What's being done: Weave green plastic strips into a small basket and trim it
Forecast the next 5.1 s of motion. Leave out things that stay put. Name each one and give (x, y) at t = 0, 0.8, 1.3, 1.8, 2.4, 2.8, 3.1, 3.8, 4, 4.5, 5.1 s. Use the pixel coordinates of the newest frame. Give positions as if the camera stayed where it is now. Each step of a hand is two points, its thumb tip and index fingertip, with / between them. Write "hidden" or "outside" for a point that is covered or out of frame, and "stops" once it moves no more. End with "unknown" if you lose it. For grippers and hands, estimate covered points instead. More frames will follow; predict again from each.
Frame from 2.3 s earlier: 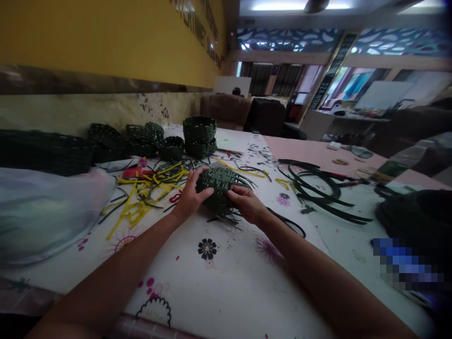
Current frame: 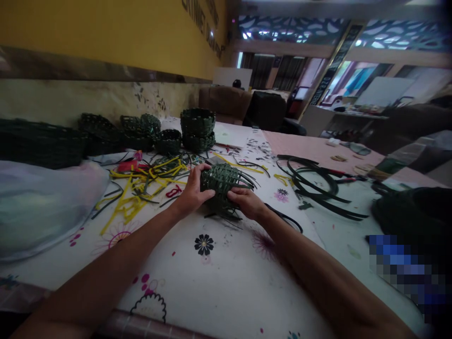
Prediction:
partly woven green basket with loose strip ends: (221, 187) (218, 186) (221, 186) (221, 186) (229, 185) (230, 188) (230, 189) (225, 185) (226, 186) (223, 186) (229, 185)
left hand: (213, 193)/(209, 169) (212, 191)/(207, 168) (209, 186)/(211, 161) (211, 185)/(211, 161) (208, 180)/(215, 167) (211, 183)/(214, 172) (214, 186)/(213, 176) (222, 204)/(220, 171) (222, 204)/(219, 168) (224, 205)/(217, 165) (209, 185)/(219, 170)

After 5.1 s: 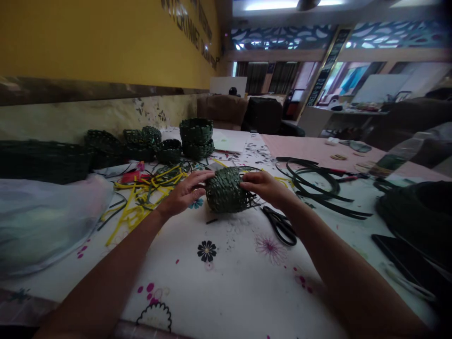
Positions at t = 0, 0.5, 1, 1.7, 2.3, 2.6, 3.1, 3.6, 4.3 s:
left hand: (208, 192)/(216, 177) (215, 208)/(220, 184) (217, 208)/(214, 191) (215, 206)/(213, 192) (216, 208)/(228, 196) (218, 202)/(226, 191) (218, 197)/(222, 190) (217, 198)/(219, 197) (221, 202)/(223, 198)
right hand: (237, 186)/(244, 191) (240, 181)/(243, 188) (236, 177)/(242, 186) (238, 176)/(245, 187) (237, 176)/(245, 187) (238, 175)/(244, 185) (230, 180)/(240, 191) (226, 182)/(240, 194) (230, 191)/(247, 197)

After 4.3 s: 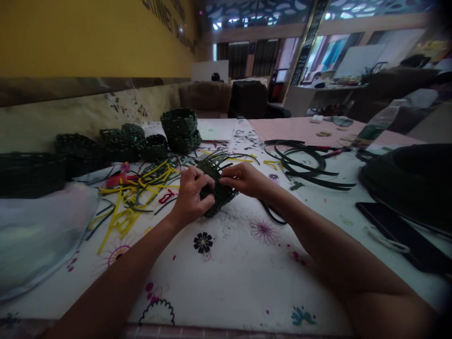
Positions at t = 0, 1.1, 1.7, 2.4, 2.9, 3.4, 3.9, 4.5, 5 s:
left hand: (210, 193)/(212, 190) (213, 192)/(217, 191) (215, 184)/(219, 173) (218, 177)/(220, 175) (219, 178)/(220, 176) (202, 173)/(201, 173) (201, 181)/(201, 182) (201, 184)/(200, 184) (201, 185)/(200, 185)
right hand: (218, 182)/(236, 185) (224, 185)/(243, 185) (227, 173)/(233, 181) (226, 171)/(236, 179) (230, 170)/(236, 180) (216, 174)/(223, 184) (213, 183)/(216, 193) (211, 186)/(215, 195) (212, 188)/(210, 190)

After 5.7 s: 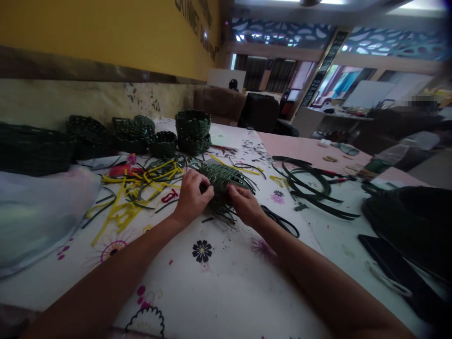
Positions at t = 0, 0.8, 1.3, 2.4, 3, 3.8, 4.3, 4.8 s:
partly woven green basket with loose strip ends: (222, 186) (222, 186) (220, 184) (231, 184) (257, 194) (258, 225) (267, 230) (269, 232)
left hand: (210, 186)/(209, 187) (213, 187)/(212, 188) (204, 175)/(205, 162) (212, 187)/(216, 174) (231, 206)/(236, 184) (239, 234)/(242, 215) (248, 241)/(250, 226) (251, 244)/(276, 219)
right hand: (228, 187)/(227, 197) (226, 188)/(235, 199) (237, 179)/(234, 188) (245, 177)/(244, 181) (271, 175)/(270, 179) (284, 210)/(282, 212) (283, 211)/(283, 213) (279, 226)/(278, 217)

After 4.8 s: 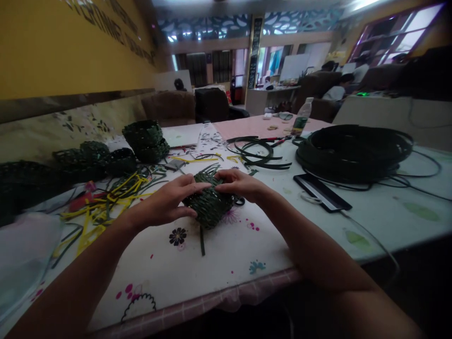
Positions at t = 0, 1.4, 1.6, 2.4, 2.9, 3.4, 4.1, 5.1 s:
partly woven green basket with loose strip ends: (210, 198) (210, 198) (211, 197) (215, 200) (216, 201) (217, 202) (220, 207) (216, 200)
left hand: (199, 211)/(212, 186) (205, 207)/(216, 192) (206, 206)/(216, 187) (211, 192)/(215, 191) (213, 194)/(218, 193) (212, 195)/(214, 194) (214, 200)/(215, 198) (202, 209)/(216, 193)
right hand: (214, 190)/(216, 185) (216, 185)/(218, 188) (217, 190)/(215, 185) (219, 188)/(224, 192) (219, 190)/(223, 195) (217, 186)/(219, 192) (228, 189)/(223, 190) (223, 185)/(230, 192)

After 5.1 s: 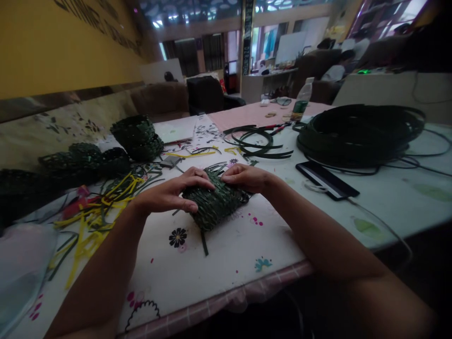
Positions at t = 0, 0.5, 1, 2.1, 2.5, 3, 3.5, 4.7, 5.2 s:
partly woven green basket with loose strip ends: (214, 199) (216, 197) (215, 200) (212, 203) (211, 200) (199, 189) (189, 203) (182, 221) (181, 221)
left hand: (199, 211)/(214, 191) (200, 214)/(212, 190) (198, 224)/(216, 195) (197, 219)/(205, 206) (198, 214)/(209, 202) (193, 201)/(195, 190) (203, 222)/(200, 209) (187, 212)/(182, 216) (183, 213)/(189, 212)
right hand: (221, 181)/(229, 188) (222, 180)/(233, 186) (223, 182)/(236, 189) (230, 186)/(229, 192) (223, 181)/(234, 187) (236, 172)/(239, 175) (202, 195)/(197, 187) (197, 211)/(192, 217) (188, 209)/(200, 215)

